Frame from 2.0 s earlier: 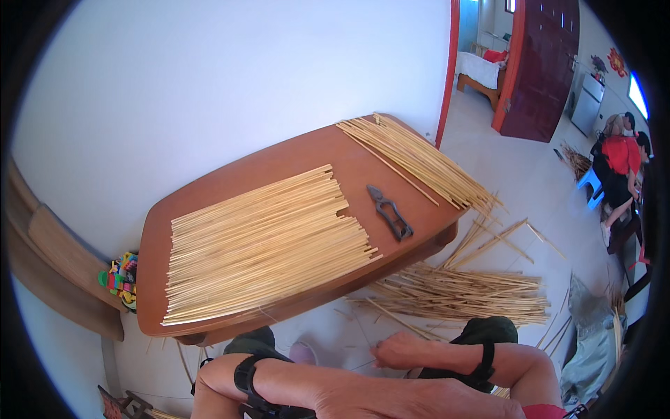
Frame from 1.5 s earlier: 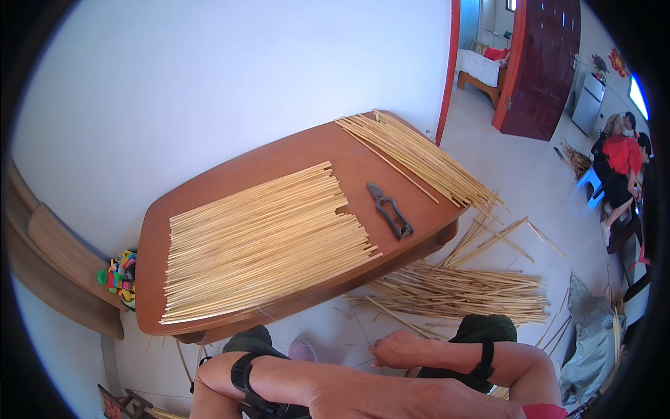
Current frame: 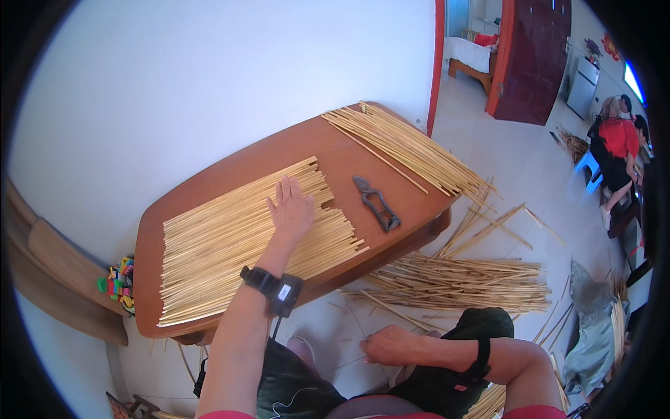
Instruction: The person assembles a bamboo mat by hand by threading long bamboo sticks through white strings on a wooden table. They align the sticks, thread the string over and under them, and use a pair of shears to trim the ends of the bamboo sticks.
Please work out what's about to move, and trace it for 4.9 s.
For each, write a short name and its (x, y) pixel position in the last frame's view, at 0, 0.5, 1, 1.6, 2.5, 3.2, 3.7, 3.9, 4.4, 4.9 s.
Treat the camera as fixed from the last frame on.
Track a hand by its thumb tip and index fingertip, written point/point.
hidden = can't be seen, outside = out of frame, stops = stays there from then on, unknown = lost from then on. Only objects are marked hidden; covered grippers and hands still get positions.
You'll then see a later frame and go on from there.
left hand: (311, 197)/(295, 179) (310, 204)/(296, 191) (306, 202)/(300, 189) (304, 208)/(295, 190) (315, 225)/(307, 202) (319, 184)/(301, 170) (320, 175)/(300, 163) unknown
right hand: (366, 363)/(375, 352) (374, 370)/(381, 359) (372, 370)/(375, 364) (334, 314)/(324, 279) (337, 299)/(329, 256) (337, 305)/(331, 257) (337, 305)/(331, 257) unknown

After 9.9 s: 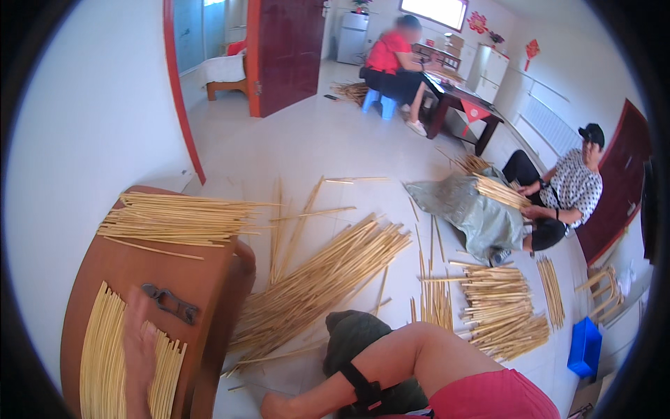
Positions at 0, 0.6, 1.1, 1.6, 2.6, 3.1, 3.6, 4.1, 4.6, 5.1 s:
single long bamboo stick: (153, 249) (153, 249) (153, 249) (153, 249) (153, 249) (151, 252) (132, 286) (135, 323) (147, 319) (152, 323)
left hand: (154, 326)/(145, 301) outside outside (267, 414)/(261, 407) (147, 353)/(133, 340) (156, 343)/(139, 330) (145, 344)/(130, 333) (119, 313)/(109, 305) (110, 288)/(101, 278) (112, 290)/(105, 279)
right hand: outside/(278, 418) (300, 400)/(294, 396) (266, 363)/(251, 345) (129, 335)/(125, 308) (242, 356)/(251, 352) (202, 252)/(203, 249) (193, 311)/(197, 309) (198, 353)/(200, 351) (195, 357)/(200, 356) (197, 360)/(201, 358)

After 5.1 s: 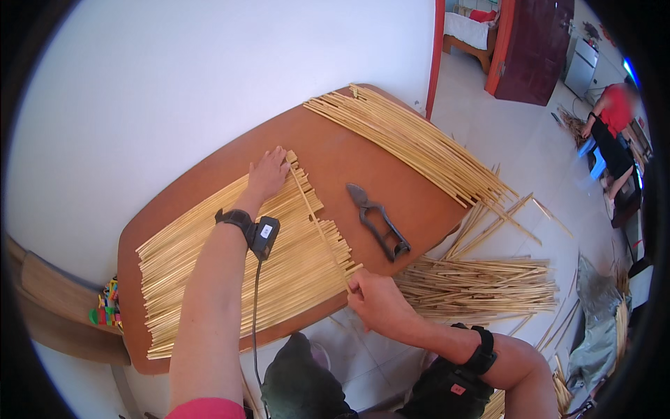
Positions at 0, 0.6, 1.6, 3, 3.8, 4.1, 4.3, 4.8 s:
left hand: (286, 165)/(282, 151) (290, 166)/(281, 151) (286, 167)/(279, 152) (288, 165)/(281, 152) (289, 168)/(280, 153) (289, 166)/(279, 153) (290, 167)/(280, 154) (298, 180)/(277, 152)
right hand: (355, 295)/(361, 294) (359, 301)/(357, 289) (354, 303)/(352, 294) (368, 310)/(357, 280) stops

